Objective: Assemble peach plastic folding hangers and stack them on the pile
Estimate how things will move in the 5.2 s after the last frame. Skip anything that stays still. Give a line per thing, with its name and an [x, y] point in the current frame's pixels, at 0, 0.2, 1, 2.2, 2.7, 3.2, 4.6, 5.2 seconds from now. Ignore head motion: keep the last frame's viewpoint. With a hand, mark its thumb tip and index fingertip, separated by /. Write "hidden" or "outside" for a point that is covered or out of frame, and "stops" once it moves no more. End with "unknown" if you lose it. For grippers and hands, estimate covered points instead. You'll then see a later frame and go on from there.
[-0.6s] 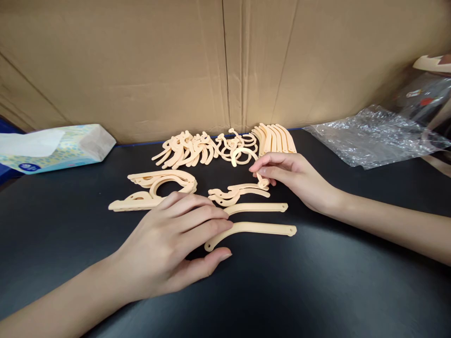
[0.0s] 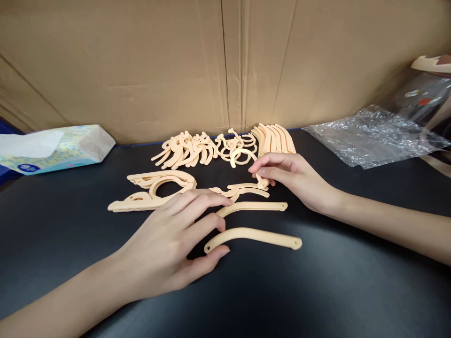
peach plastic hanger hook: [254, 161] [254, 161] [253, 162] [252, 166] [252, 169] [258, 167] [260, 168] [256, 174]
peach curved hanger arm: [254, 235] [254, 249] [216, 221] [209, 239] [199, 239] [206, 223] [213, 216] [212, 213]
left hand: [223, 238]/[223, 237] [219, 229]/[224, 233] [196, 189]/[202, 179] [218, 251]/[226, 217] [204, 237]/[223, 222] [212, 224]/[226, 213] [210, 219]/[232, 200] [209, 215]/[230, 199]
right hand: [256, 171]/[251, 175] [256, 172]/[250, 175] [256, 172]/[251, 176] [252, 176]/[244, 176] [251, 183]/[244, 174] [255, 179]/[245, 161] [252, 173]/[246, 168] [255, 175]/[250, 170]

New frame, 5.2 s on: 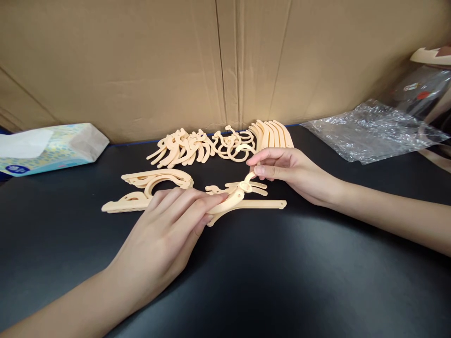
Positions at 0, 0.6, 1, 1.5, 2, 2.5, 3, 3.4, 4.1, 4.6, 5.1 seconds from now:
left hand: [205, 214]/[227, 197] [207, 214]/[227, 202] [207, 216]/[230, 206] [207, 217]/[229, 206] [208, 215]/[229, 204] [205, 216]/[228, 201] [206, 217]/[229, 206] stops
right hand: [253, 172]/[247, 167] [253, 179]/[247, 174] [250, 187]/[245, 189] [249, 188]/[245, 188] [252, 187]/[249, 189] [252, 184]/[253, 186] [253, 188]/[250, 190] [254, 185]/[251, 187] [254, 186]/[250, 188] [256, 185]/[251, 185] [254, 189]/[250, 189]

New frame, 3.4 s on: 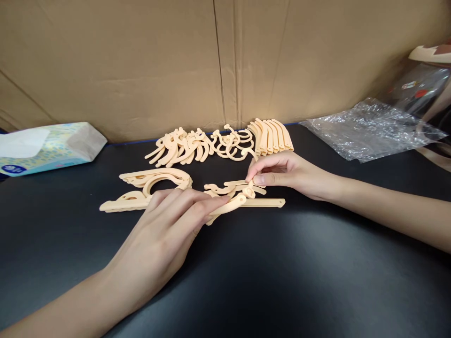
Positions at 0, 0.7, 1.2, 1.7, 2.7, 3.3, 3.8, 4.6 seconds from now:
peach curved hanger arm: [211, 213] [212, 213] [212, 214] [213, 215] [220, 217] stops
left hand: [204, 215]/[227, 202] [201, 215]/[227, 202] [201, 216]/[226, 203] [203, 217]/[226, 204] [198, 219]/[233, 208] stops
right hand: [252, 184]/[249, 186] [252, 185]/[248, 187] [253, 184]/[249, 185] [252, 188]/[248, 189] [249, 193]/[245, 194] [248, 189]/[247, 192] stops

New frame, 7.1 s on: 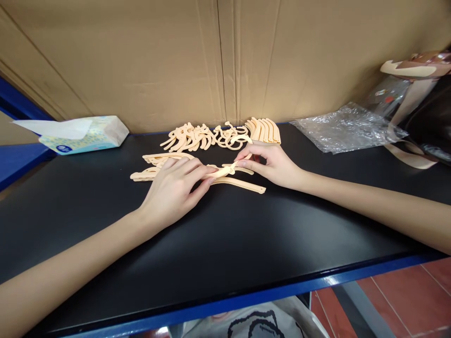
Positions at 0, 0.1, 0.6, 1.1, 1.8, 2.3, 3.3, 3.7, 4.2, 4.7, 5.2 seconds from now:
peach plastic hanger hook: [243, 156] [244, 156] [246, 149] [242, 151] [239, 148] [226, 153] [215, 152] [213, 158] stops
peach curved hanger arm: [210, 176] [211, 176] [209, 177] [221, 185] [210, 184] [191, 192] [181, 199] [178, 204] stops
peach curved hanger arm: [236, 182] [236, 182] [236, 182] [236, 182] [236, 182] [231, 182] [235, 187] [239, 189] [244, 203] [238, 204] [239, 201]
left hand: [214, 177]/[216, 172] [214, 177]/[216, 173] [212, 178]/[215, 175] [221, 187]/[222, 179] [208, 185]/[221, 169] [206, 191]/[220, 178] [208, 185]/[213, 176] [211, 176]/[204, 192] [212, 178]/[214, 180] [213, 180]/[214, 183] [211, 174]/[212, 182]
right hand: [236, 165]/[237, 166] [236, 165]/[237, 166] [236, 167]/[238, 167] [238, 163]/[242, 168] [238, 171]/[228, 167] [235, 181]/[219, 166] [241, 181]/[231, 184] [238, 181]/[234, 187] [234, 217]/[236, 192] [232, 211]/[241, 195] [231, 197]/[248, 194]

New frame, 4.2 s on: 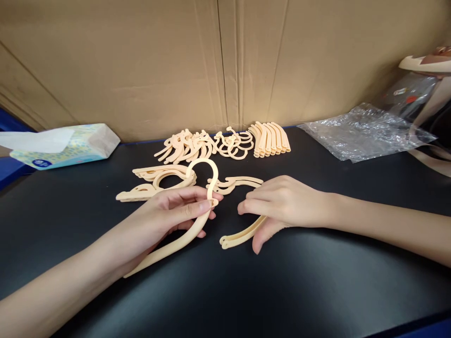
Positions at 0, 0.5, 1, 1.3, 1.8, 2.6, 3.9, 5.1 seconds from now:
peach plastic hanger hook: [214, 173] [214, 175] [215, 173] [213, 177] [216, 178] [221, 184] [226, 191] [227, 193]
peach curved hanger arm: [173, 247] [174, 247] [173, 247] [173, 250] [172, 249] [172, 250] [178, 256] [183, 258]
peach curved hanger arm: [255, 225] [248, 226] [249, 222] [247, 221] [248, 212] [250, 215] [250, 220] [250, 225]
left hand: [217, 202]/[219, 201] [219, 205]/[219, 206] [215, 196]/[217, 205] [218, 199]/[219, 206] [218, 196]/[218, 207] [218, 202]/[225, 202] [228, 215]/[221, 230] [232, 219]/[223, 233]
right hand: [247, 253]/[246, 214] [243, 244]/[252, 217] [242, 224]/[261, 216] [242, 231]/[248, 217] [242, 219]/[243, 220] [237, 224]/[250, 214] [235, 230]/[250, 217] [236, 238]/[254, 225]

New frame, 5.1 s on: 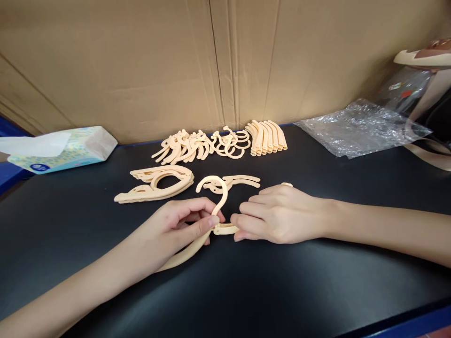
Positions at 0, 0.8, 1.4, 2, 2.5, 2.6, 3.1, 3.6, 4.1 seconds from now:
peach curved hanger arm: [180, 257] [182, 256] [182, 257] [182, 257] [194, 242] stops
peach curved hanger arm: [248, 223] [250, 222] [250, 223] [250, 222] [249, 219] [249, 217] [246, 204] [242, 203] [239, 200]
left hand: [228, 217]/[220, 232] [221, 212]/[228, 215] [219, 215]/[231, 212] [223, 215]/[230, 220] [226, 232]/[214, 239] [225, 232]/[212, 240] [226, 234]/[210, 243] [226, 235]/[216, 240] [226, 236]/[217, 237]
right hand: [233, 237]/[251, 223] [234, 235]/[253, 221] [234, 235]/[252, 222] [233, 233]/[250, 221] [233, 236]/[241, 218] [232, 235]/[245, 218] [234, 229]/[241, 211] [233, 225]/[238, 209] [234, 222]/[230, 205]

